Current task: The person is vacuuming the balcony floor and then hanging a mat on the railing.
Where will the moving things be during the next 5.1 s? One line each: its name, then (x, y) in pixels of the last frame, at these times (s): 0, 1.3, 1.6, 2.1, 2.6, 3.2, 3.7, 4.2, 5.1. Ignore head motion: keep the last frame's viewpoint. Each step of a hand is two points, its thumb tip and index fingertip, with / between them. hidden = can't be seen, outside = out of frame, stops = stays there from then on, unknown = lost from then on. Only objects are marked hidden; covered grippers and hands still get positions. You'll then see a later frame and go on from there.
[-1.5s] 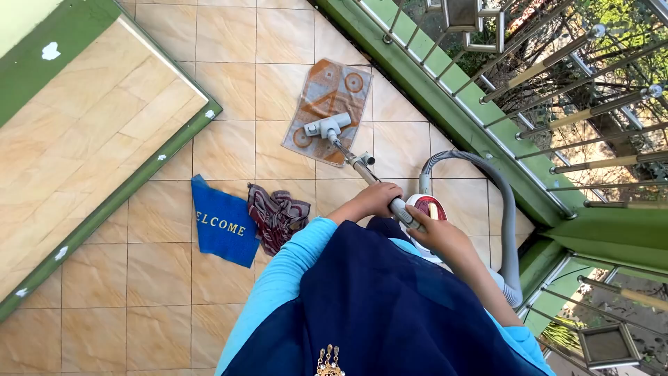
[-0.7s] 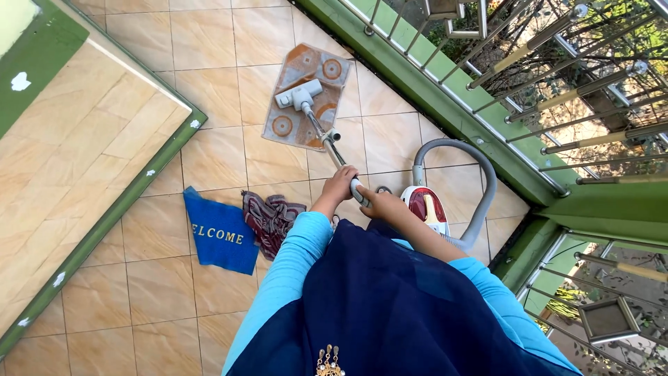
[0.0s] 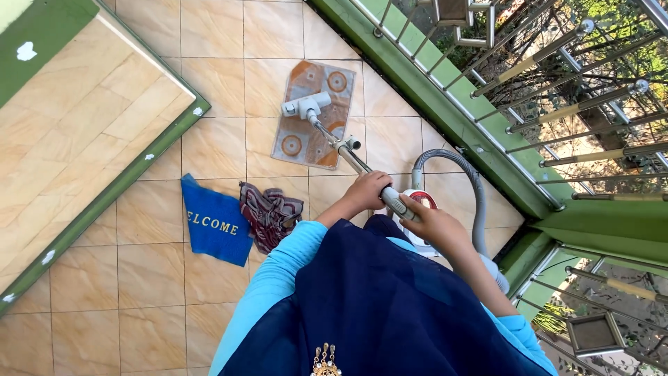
vacuum cleaner with grey wand and hose: (353, 160) (347, 143) (344, 147) (332, 142) (319, 138) (305, 115) (331, 145) (313, 123) (342, 138)
left hand: (384, 200)/(390, 184) (381, 170)/(382, 155) (373, 170)/(377, 157) (358, 157)/(359, 138) (354, 156)/(351, 147) (342, 137)/(337, 124) (374, 171)/(371, 160) (348, 147)/(345, 135) (394, 173)/(391, 159)
right hand: (401, 223)/(400, 196) (399, 193)/(392, 167) (387, 190)/(384, 167) (381, 178)/(371, 146) (360, 176)/(353, 149) (341, 151)/(339, 128) (380, 181)/(375, 160) (346, 159)/(342, 139) (403, 187)/(397, 161)

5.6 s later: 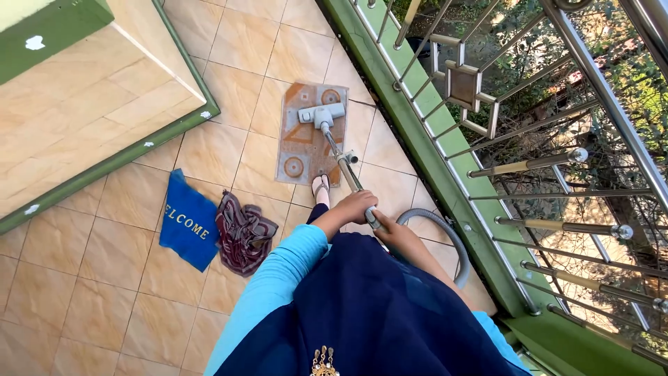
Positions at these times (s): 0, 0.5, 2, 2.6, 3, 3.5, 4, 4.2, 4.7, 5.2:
vacuum cleaner with grey wand and hose: (349, 174) (347, 155) (356, 146) (362, 172) (350, 162) (342, 140) (347, 170) (349, 167) (344, 162) (339, 144)
left hand: (371, 216)/(374, 208) (363, 194)/(369, 186) (369, 181)/(377, 170) (382, 211)/(396, 201) (379, 200)/(384, 183) (362, 166)/(368, 154) (370, 194)/(378, 180) (381, 199)/(389, 179) (380, 195)/(382, 182) (371, 174)/(374, 163)
right hand: (375, 232)/(373, 209) (365, 206)/(371, 186) (373, 194)/(385, 177) (403, 226)/(402, 202) (378, 201)/(379, 188) (396, 213)/(396, 173) (407, 238)/(407, 197) (401, 231)/(403, 191) (394, 226)/(402, 191) (382, 201)/(393, 178)

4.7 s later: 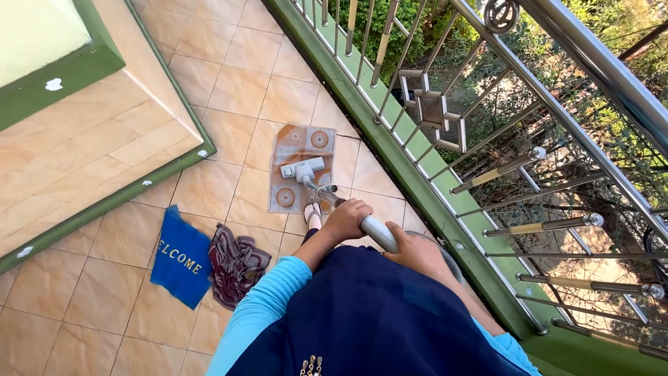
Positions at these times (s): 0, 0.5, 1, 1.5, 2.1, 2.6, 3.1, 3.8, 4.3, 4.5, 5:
vacuum cleaner with grey wand and hose: (331, 197) (326, 180) (323, 172) (320, 169) (324, 188) (313, 176) (320, 172) (337, 197) (323, 179) (329, 183) (329, 214)
left hand: (369, 227)/(370, 214) (359, 207)/(361, 197) (362, 197)/(363, 189) (350, 200)/(354, 190) (361, 222)/(364, 214) (338, 214)/(344, 203) (347, 202)/(351, 187) (368, 239)/(368, 225) (343, 214)/(349, 200) (360, 223)/(364, 209) (361, 252)/(365, 239)
right hand: (383, 257)/(388, 222) (370, 232)/(379, 210) (372, 225)/(382, 203) (361, 228)/(372, 208) (371, 250)/(378, 222) (352, 240)/(355, 213) (355, 223)/(362, 218) (376, 260)/(383, 238) (350, 233)/(358, 214) (372, 243)/(376, 220) (376, 272)/(372, 246)

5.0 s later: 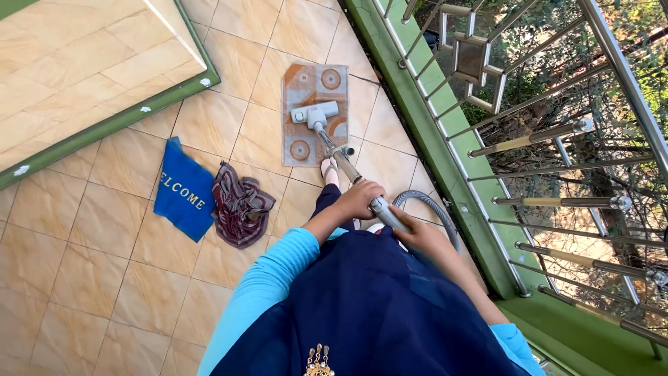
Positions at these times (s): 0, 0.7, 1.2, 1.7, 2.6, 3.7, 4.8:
vacuum cleaner with grey wand and hose: (348, 168) (328, 132) (363, 161) (358, 155) (367, 149) (354, 156) (349, 134)
left hand: (377, 211)/(383, 198) (345, 171)/(351, 156) (392, 209)/(401, 197) (370, 204)/(380, 196) (391, 194)/(403, 184) (375, 197)/(381, 183) (362, 181)/(375, 169)
right hand: (393, 234)/(391, 207) (355, 193)/(356, 168) (412, 235)/(416, 207) (386, 225)/(388, 201) (420, 223)/(421, 197) (394, 216)/(392, 192) (371, 199)/(383, 173)

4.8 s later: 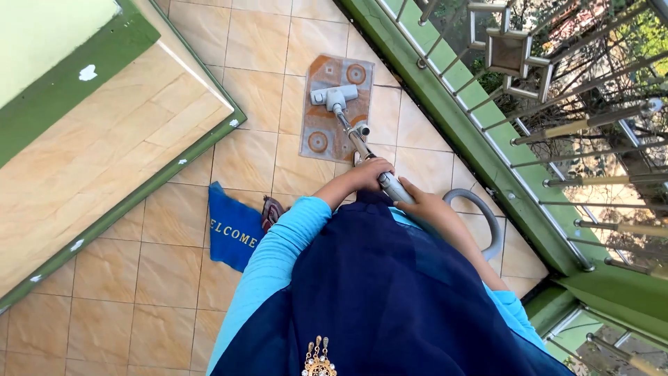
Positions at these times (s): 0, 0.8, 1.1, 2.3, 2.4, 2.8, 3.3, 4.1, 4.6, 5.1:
vacuum cleaner with grey wand and hose: (361, 146) (349, 87) (370, 116) (379, 122) (382, 131) (383, 143) (373, 118) (371, 137) stops
left hand: (383, 189)/(394, 174) (371, 127)/(378, 113) (402, 161)/(414, 147) (398, 168)/(415, 151) (401, 184)/(420, 169) (395, 193)/(409, 182) (372, 162)/(387, 152) (390, 181)/(404, 170) (379, 177)/(390, 164) (391, 170)/(399, 159)
right hand: (395, 206)/(402, 177) (385, 148)/(388, 123) (426, 181)/(431, 155) (421, 191)/(422, 170) (428, 209)/(430, 188) (416, 211)/(417, 190) (388, 183)/(391, 163) (418, 203)/(416, 185) (397, 189)/(398, 169) (415, 182)/(414, 163)

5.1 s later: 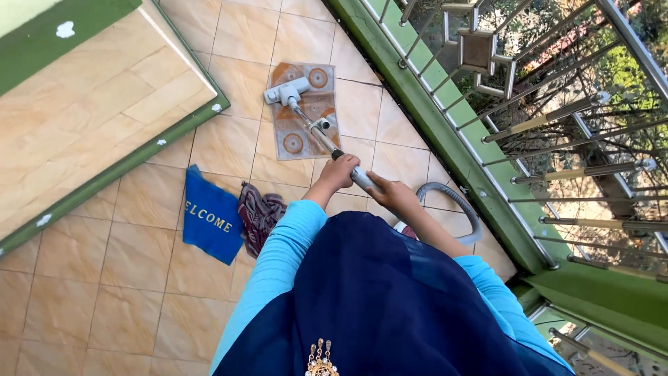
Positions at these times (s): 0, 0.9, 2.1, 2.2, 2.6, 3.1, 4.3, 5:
vacuum cleaner with grey wand and hose: (326, 142) (339, 190) (322, 196) (318, 195) (318, 178) (315, 114) (297, 158) (297, 138)
left hand: (350, 177)/(358, 166) (374, 223)/(382, 213) (345, 233)/(357, 224) (342, 231)/(353, 223) (342, 221)/(354, 209) (336, 160)/(345, 150) (320, 197)/(336, 192) (313, 179)/(328, 171)
right hand: (367, 192)/(368, 173) (395, 249)/(394, 215) (348, 261)/(360, 233) (345, 258)/(356, 230) (349, 244)/(358, 215) (345, 182)/(348, 154) (330, 221)/(342, 195) (315, 197)/(327, 173)

